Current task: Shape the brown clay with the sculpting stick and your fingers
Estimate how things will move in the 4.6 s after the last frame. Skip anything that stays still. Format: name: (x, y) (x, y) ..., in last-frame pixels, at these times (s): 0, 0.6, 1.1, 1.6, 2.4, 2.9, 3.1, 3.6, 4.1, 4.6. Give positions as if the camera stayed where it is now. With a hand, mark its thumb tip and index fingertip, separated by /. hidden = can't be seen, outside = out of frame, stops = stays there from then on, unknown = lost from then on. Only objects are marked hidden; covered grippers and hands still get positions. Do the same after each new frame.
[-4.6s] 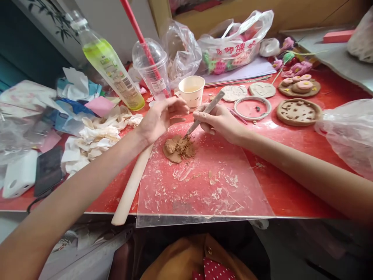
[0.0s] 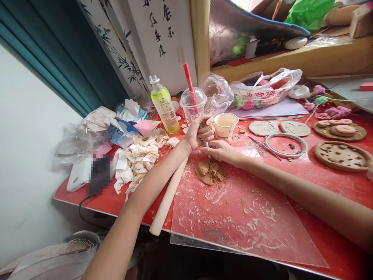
gray sculpting stick: (206, 145) (207, 147) (207, 140) (213, 138) (210, 137) (207, 134) (211, 132) (202, 144) (198, 149) (196, 148)
left hand: (211, 116)/(207, 125) (208, 116)/(204, 124) (195, 115)/(194, 123) (195, 117)/(195, 126) (197, 110)/(196, 119) (204, 99)/(200, 110) (236, 82)/(231, 96) (224, 107)/(218, 120) (211, 115)/(207, 127) (197, 107)/(196, 122)
right hand: (201, 151)/(209, 154) (204, 136)/(212, 154) (214, 124)/(211, 144) (211, 128)/(216, 140) (216, 123)/(213, 139) (208, 133)/(211, 148) (207, 142)/(208, 150) (202, 159)/(202, 160) (202, 150)/(204, 155) (201, 151)/(203, 156)

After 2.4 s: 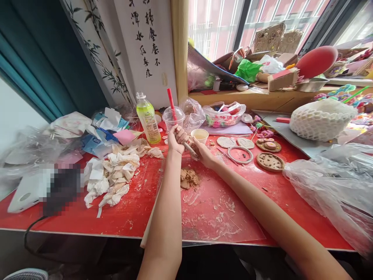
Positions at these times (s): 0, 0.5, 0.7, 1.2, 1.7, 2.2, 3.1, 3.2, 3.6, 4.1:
gray sculpting stick: (188, 147) (186, 145) (188, 143) (181, 151) (178, 156) (176, 156) (174, 153) (179, 156) (177, 154) (177, 153)
left hand: (177, 125)/(177, 132) (184, 117)/(180, 125) (205, 108)/(202, 117) (198, 125)/(194, 133) (188, 130)/(185, 138) (178, 122)/(177, 134) (174, 118)/(174, 132) (183, 124)/(181, 138) (177, 124)/(175, 136) (173, 122)/(172, 133)
right hand: (192, 136)/(190, 149) (186, 143)/(189, 156) (185, 151)/(186, 158) (181, 166)/(181, 168) (182, 158)/(183, 163) stops

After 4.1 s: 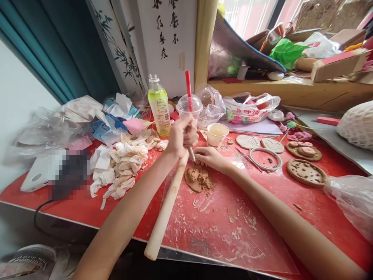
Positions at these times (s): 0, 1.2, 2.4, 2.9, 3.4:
gray sculpting stick: (191, 150) (197, 148) (202, 141) (197, 145) (197, 145)
left hand: (190, 113)/(188, 126) (204, 130)/(198, 141) (212, 137)/(213, 136) (206, 133)/(204, 134) (205, 134)/(203, 136)
right hand: (193, 156)/(195, 161) (196, 152)/(203, 159) (198, 155)/(206, 158) (195, 154)/(203, 158) (197, 151)/(204, 160)

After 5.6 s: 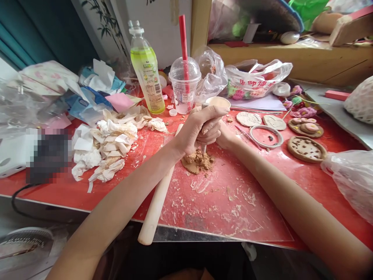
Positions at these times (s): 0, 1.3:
left hand: (225, 105)/(201, 124) (222, 114)/(211, 126)
right hand: (204, 112)/(208, 129) (201, 125)/(208, 129)

